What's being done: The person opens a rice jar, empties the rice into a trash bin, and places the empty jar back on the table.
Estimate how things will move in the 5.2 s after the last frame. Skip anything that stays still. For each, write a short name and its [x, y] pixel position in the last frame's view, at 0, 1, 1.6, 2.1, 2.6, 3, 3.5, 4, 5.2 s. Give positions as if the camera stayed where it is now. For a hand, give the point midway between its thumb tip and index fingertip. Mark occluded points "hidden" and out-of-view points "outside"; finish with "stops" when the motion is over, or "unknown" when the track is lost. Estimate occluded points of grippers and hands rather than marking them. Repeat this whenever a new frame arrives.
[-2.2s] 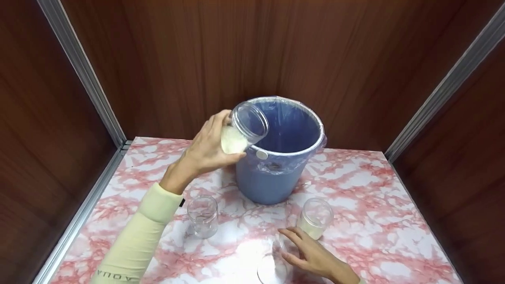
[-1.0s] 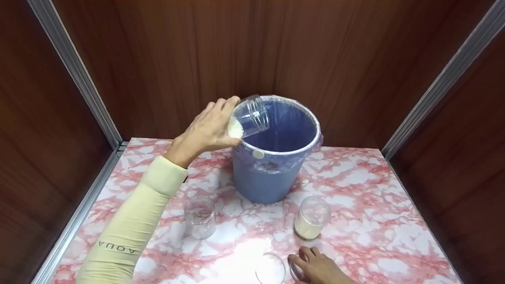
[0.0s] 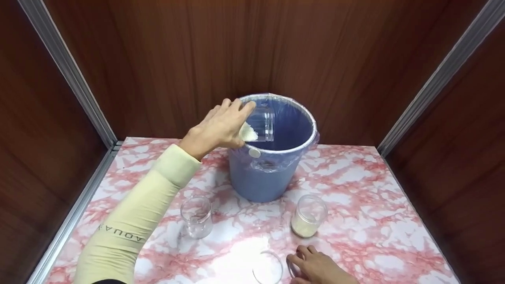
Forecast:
clear plastic rice jar: [255, 123] [261, 128] [262, 130] [263, 131] [266, 131] [266, 131] [269, 128] stops
left hand: [252, 124] [258, 125] [258, 125] [259, 126] [261, 126] [262, 124] [265, 119] [268, 119] [280, 129]

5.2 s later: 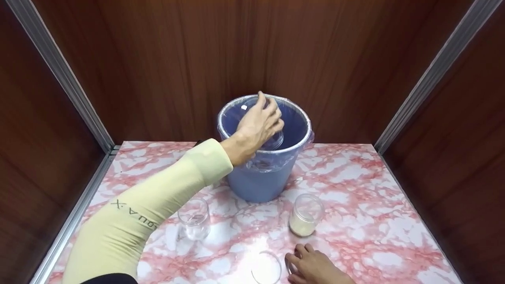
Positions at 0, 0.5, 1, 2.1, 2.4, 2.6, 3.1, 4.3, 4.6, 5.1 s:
clear plastic rice jar: [264, 128] [265, 128] [264, 125] [235, 118] [227, 131] [226, 140] [224, 167] [233, 215] [231, 217] [230, 219]
left hand: [275, 128] [277, 125] [268, 126] [231, 122] [227, 135] [228, 144] [228, 170] [237, 215] [234, 218] [232, 220]
right hand: [291, 265] [292, 266] [291, 266] [291, 259] [290, 245] [293, 236] [300, 227] [303, 208] [302, 205] [301, 203]

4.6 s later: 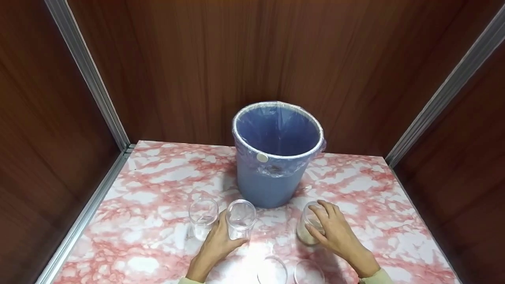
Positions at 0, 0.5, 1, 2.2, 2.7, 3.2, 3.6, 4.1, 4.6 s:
clear plastic rice jar: [315, 222] [314, 222] [314, 223] [307, 217] [302, 214] [301, 214] [300, 217] [300, 220] [296, 225]
left hand: [243, 221] [241, 223] [239, 220] [260, 208] [287, 214] [299, 218] [298, 219] [299, 221] [297, 226]
right hand: [311, 213] [310, 210] [310, 210] [314, 202] [313, 199] [310, 199] [308, 202] [308, 204] [305, 215]

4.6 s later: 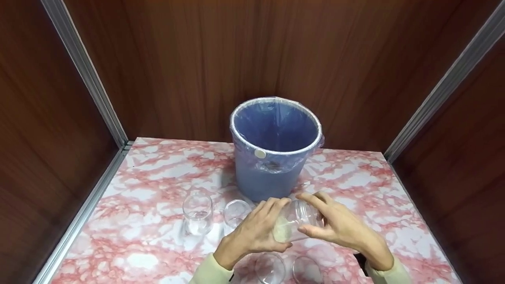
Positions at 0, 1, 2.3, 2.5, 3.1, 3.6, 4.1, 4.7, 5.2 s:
clear plastic rice jar: [294, 221] [288, 223] [287, 223] [287, 222] [288, 222] [283, 212] [274, 188] [263, 151] [258, 128]
clear plastic jar lid: [309, 215] [303, 218] [301, 220] [300, 218] [301, 217] [310, 212] [318, 221] [326, 240] [331, 251]
left hand: [295, 222] [286, 221] [284, 222] [284, 222] [286, 221] [283, 213] [275, 191] [261, 155] [255, 132]
right hand: [302, 211] [295, 204] [297, 216] [298, 213] [298, 205] [309, 197] [317, 203] [324, 226] [330, 241]

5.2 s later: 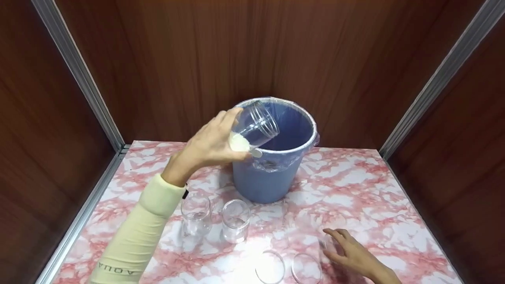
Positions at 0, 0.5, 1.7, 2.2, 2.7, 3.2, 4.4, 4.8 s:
clear plastic rice jar: [253, 127] [258, 120] [269, 125] [271, 127] [273, 129] [273, 129] [273, 130] [268, 128]
clear plastic jar lid: [329, 248] [325, 255] [332, 261] stops
left hand: [250, 131] [257, 122] [267, 122] [269, 124] [269, 125] [271, 125] [277, 130] [281, 128]
right hand: [328, 237] [321, 248] [327, 260] stops

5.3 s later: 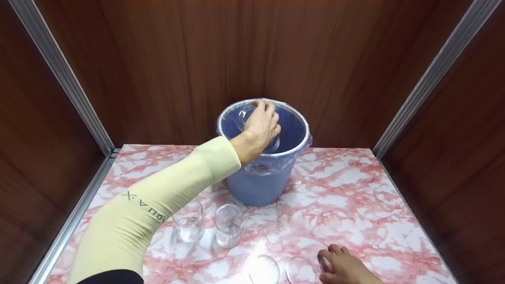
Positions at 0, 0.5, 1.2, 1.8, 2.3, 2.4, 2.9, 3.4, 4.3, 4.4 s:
clear plastic rice jar: [259, 129] [260, 127] [259, 127] [256, 129] [255, 129] [256, 131] [254, 128] [256, 128] [256, 121] [249, 123]
left hand: [269, 129] [272, 129] [261, 130] [262, 133] [264, 134] [268, 134] [261, 131] [262, 131] [253, 122] [248, 124]

